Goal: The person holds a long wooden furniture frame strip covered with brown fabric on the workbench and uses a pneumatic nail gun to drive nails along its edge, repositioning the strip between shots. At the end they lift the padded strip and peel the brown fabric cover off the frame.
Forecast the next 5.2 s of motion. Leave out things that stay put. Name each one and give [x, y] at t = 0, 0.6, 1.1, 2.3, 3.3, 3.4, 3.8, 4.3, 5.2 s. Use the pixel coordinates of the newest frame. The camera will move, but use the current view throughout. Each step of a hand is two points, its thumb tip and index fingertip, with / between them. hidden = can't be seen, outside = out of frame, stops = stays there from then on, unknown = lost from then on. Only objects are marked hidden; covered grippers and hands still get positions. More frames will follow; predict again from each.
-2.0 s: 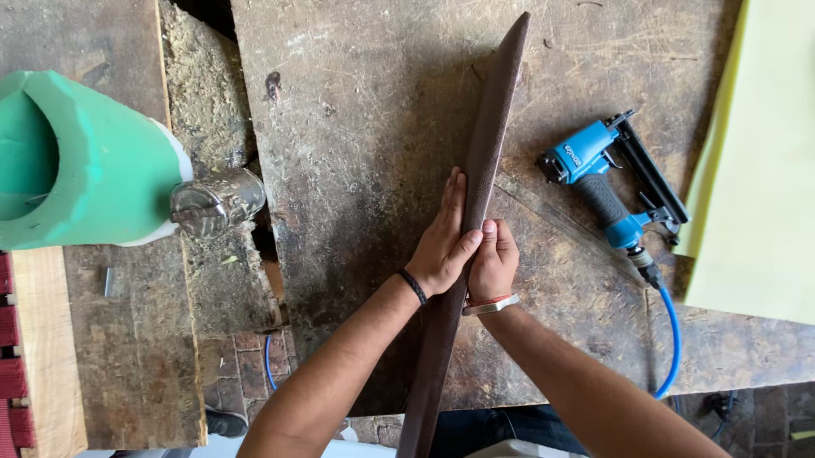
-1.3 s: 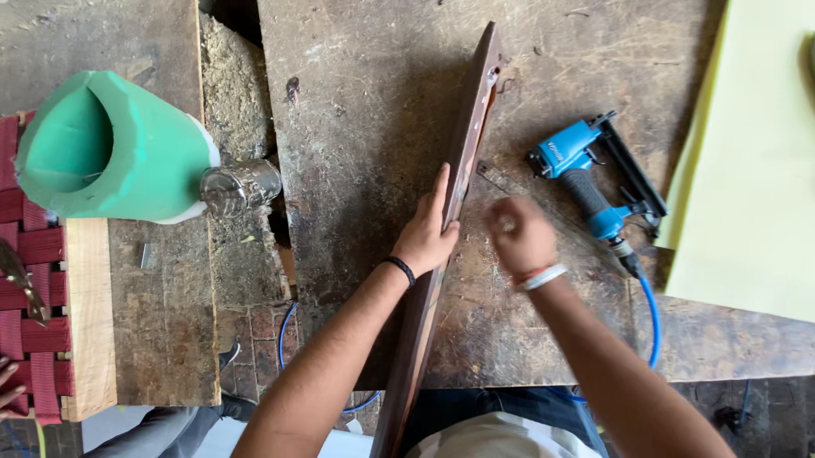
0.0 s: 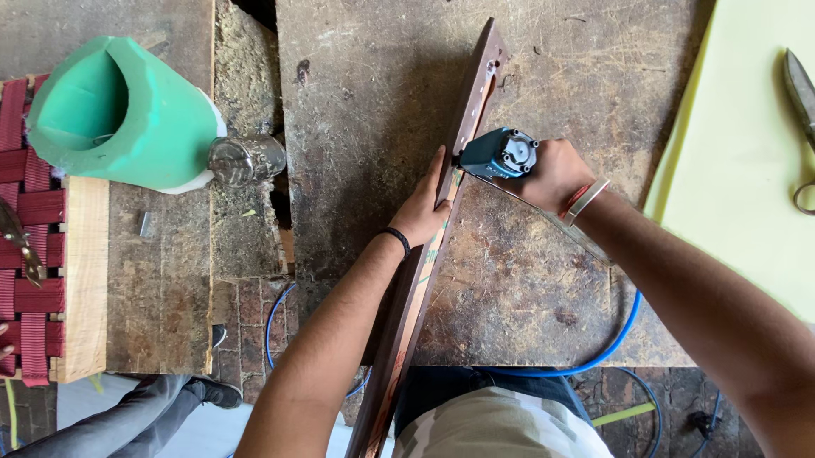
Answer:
long wooden strip covered in brown fabric: [430, 235] [431, 238] [444, 193] [447, 223] [453, 181] [455, 176] [447, 176] [432, 197] [431, 207]
blue pneumatic nail gun: [507, 163] [491, 200] [573, 175] [573, 175] [573, 175] [573, 175] [573, 175] [572, 149] [484, 190]
left hand: [450, 204]/[440, 144] [454, 218]/[438, 144] [461, 152]/[452, 81] [471, 150]/[460, 92] [454, 215]/[438, 169] [463, 186]/[450, 145] [444, 230]/[429, 175] [433, 216]/[419, 163] [439, 220]/[420, 157]
right hand: [499, 185]/[537, 182] [487, 218]/[512, 208] [488, 214]/[494, 197] [463, 206]/[449, 211] [473, 192]/[462, 201] [466, 194]/[459, 202] [461, 193]/[460, 202] [561, 189]/[592, 152] [480, 214]/[506, 200]

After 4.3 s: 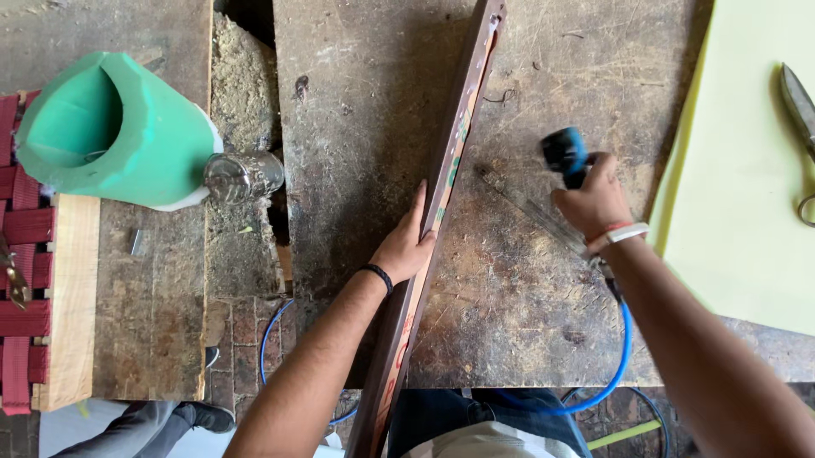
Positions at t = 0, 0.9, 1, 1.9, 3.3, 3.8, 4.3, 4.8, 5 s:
long wooden strip covered in brown fabric: [433, 214] [431, 225] [428, 229] [438, 201] [446, 183] [441, 184] [434, 181] stops
blue pneumatic nail gun: [573, 165] [486, 207] [477, 220] [560, 207] [560, 207] [560, 207] [546, 173] [477, 186] [477, 188]
left hand: [435, 233]/[419, 180] [440, 237]/[421, 174] [441, 240]/[420, 175] [450, 174]/[431, 121] [481, 199]/[467, 150] [440, 252]/[426, 193] [429, 238]/[413, 182] stops
right hand: [563, 205]/[592, 168] [482, 231]/[508, 216] [482, 243]/[501, 228] [453, 255]/[453, 248] [458, 224]/[454, 220] [458, 218]/[458, 219] [537, 204]/[560, 177] [479, 207]/[507, 199] [478, 208]/[502, 195]

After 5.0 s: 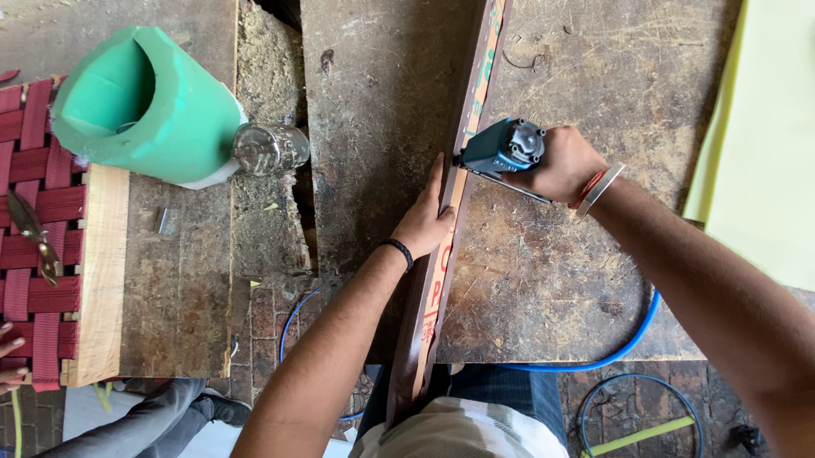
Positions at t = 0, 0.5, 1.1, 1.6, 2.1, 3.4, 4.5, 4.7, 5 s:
long wooden strip covered in brown fabric: [460, 146] [465, 151] [460, 138] [408, 91] stops
blue pneumatic nail gun: [509, 153] [498, 202] [572, 188] [429, 169] [225, 202] [244, 201] [305, 190] [330, 194] [341, 201]
small silver strip of staples: [164, 220] [164, 220] [164, 220] [164, 220] [164, 220] [164, 220] [179, 204] [183, 206] [290, 204]
left hand: [453, 210]/[436, 151] [460, 227]/[439, 153] [437, 218]/[429, 154] [441, 233]/[394, 175] [274, 237]/[211, 201] [275, 225]/[254, 205] [188, 209]/[167, 200] [200, 205]/[195, 202] [313, 218]/[308, 208]
right hand: [507, 180]/[532, 167] [502, 223]/[521, 208] [553, 207]/[568, 174] [430, 185]/[431, 161] [275, 186]/[267, 186] [279, 187]/[274, 188] [360, 181]/[344, 172] [383, 191]/[369, 178] [405, 200]/[382, 187]

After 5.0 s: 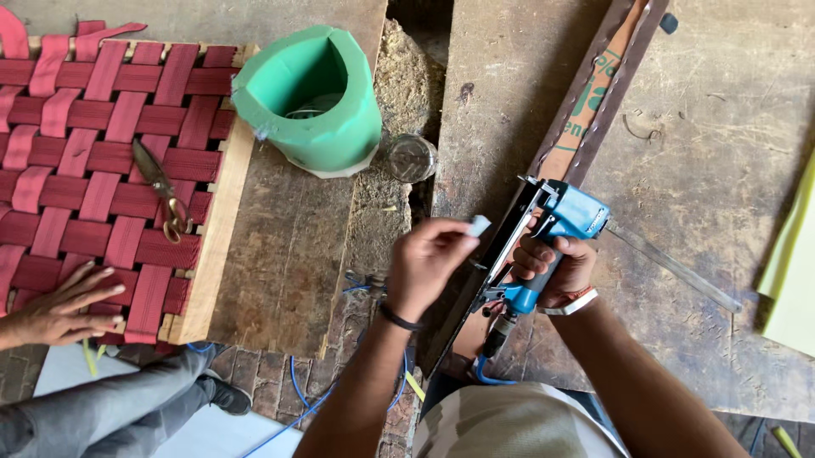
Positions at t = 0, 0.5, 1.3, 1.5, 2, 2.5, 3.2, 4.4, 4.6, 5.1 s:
long wooden strip covered in brown fabric: [569, 134] [569, 134] [569, 134] [546, 141] [566, 183] [573, 209] [570, 222] [554, 172] [552, 167] [552, 166]
blue pneumatic nail gun: [545, 235] [678, 286] [574, 321] [557, 292] [631, 285] [639, 301] [639, 301] [623, 270] [618, 282] [570, 294]
left hand: [470, 238]/[467, 228] [563, 306]/[563, 285] [474, 312]/[511, 297] [482, 300]/[472, 290] [488, 346]/[474, 313] [525, 351]/[502, 296] [532, 358]/[512, 297] [494, 311]/[489, 265] [489, 307]/[482, 264] [492, 303]/[486, 256]
right hand: [562, 241]/[536, 224] [663, 268]/[634, 249] [555, 294]/[519, 289] [535, 282]/[525, 269] [606, 295]/[614, 282] [545, 309]/[529, 310] [540, 321]/[525, 323] [593, 275]/[627, 247] [592, 289]/[605, 264] [556, 293]/[573, 288]

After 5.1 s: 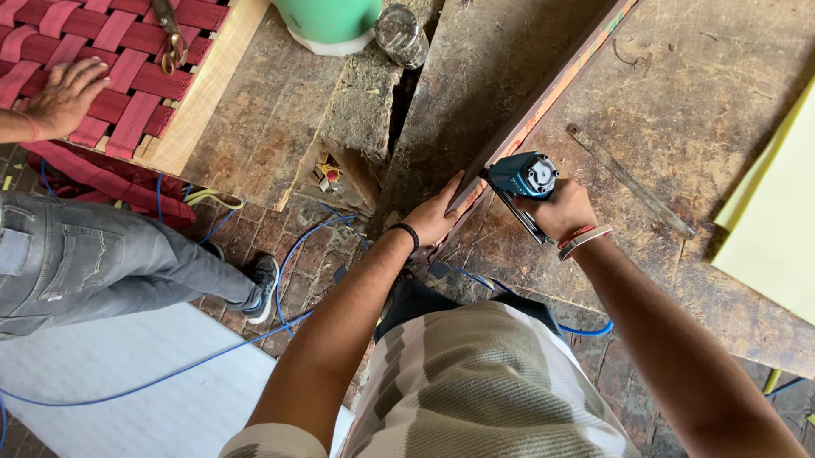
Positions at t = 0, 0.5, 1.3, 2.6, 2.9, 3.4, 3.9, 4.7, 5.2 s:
long wooden strip covered in brown fabric: [541, 99] [544, 102] [534, 116] [574, 98] [575, 106] [559, 116] [558, 120] [565, 118] [565, 117]
blue pneumatic nail gun: [522, 184] [502, 215] [481, 241] [599, 221] [601, 230] stops
left hand: [457, 216]/[459, 169] [456, 224]/[463, 171] [435, 253]/[440, 198] [478, 262]/[467, 202] [501, 238]/[490, 175] [484, 245]/[483, 180] [487, 250]/[487, 184] [507, 245]/[491, 186] [519, 190]/[512, 162]
right hand: [516, 203]/[535, 207] [496, 235]/[521, 228] [476, 258]/[506, 261] [556, 235]/[577, 214] [535, 185]/[522, 189] [530, 183]/[526, 184] [544, 180]/[534, 182] [555, 174]/[541, 175] [554, 186]/[539, 190]

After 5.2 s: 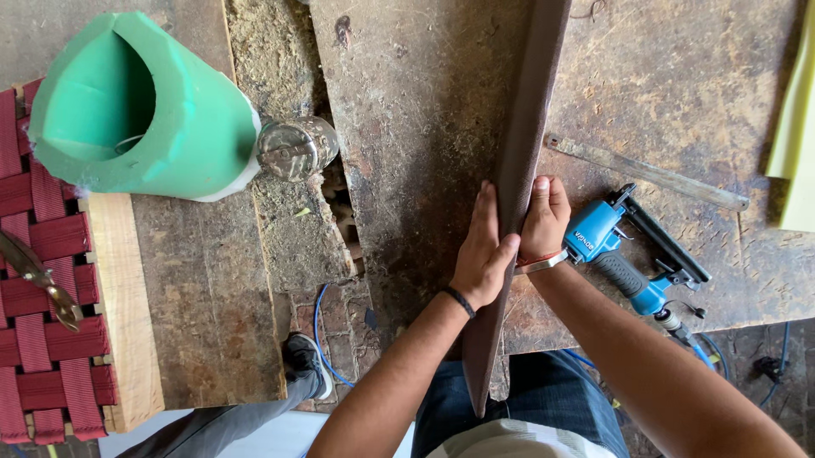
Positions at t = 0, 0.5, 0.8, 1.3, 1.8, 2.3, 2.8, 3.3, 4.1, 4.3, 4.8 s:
long wooden strip covered in brown fabric: [527, 121] [526, 101] [519, 85] [510, 101] [511, 92] [513, 97] [516, 111] [516, 122] [531, 136] [531, 136] [557, 146]
blue pneumatic nail gun: [627, 252] [627, 252] [627, 252] [622, 223] [556, 146] [543, 176] [527, 230] [521, 244] [307, 330] [241, 334] [194, 342]
left hand: [514, 237]/[485, 186] [520, 192]/[497, 145] [479, 196]/[459, 145] [483, 189]/[464, 139] [491, 186]/[470, 130] [485, 214]/[462, 160] [473, 250]/[457, 191] [460, 271]/[446, 210] [369, 333]/[281, 298] [319, 329]/[225, 301] [298, 290]/[260, 270]
right hand: [544, 180]/[528, 190] [516, 177]/[507, 185] [485, 167]/[483, 175] [601, 244]/[632, 203] [545, 167]/[569, 152] [546, 194]/[579, 180] [530, 238]/[561, 229] [518, 248]/[548, 241] [318, 277]/[320, 281] [268, 283]/[274, 290] [475, 243]/[474, 231]

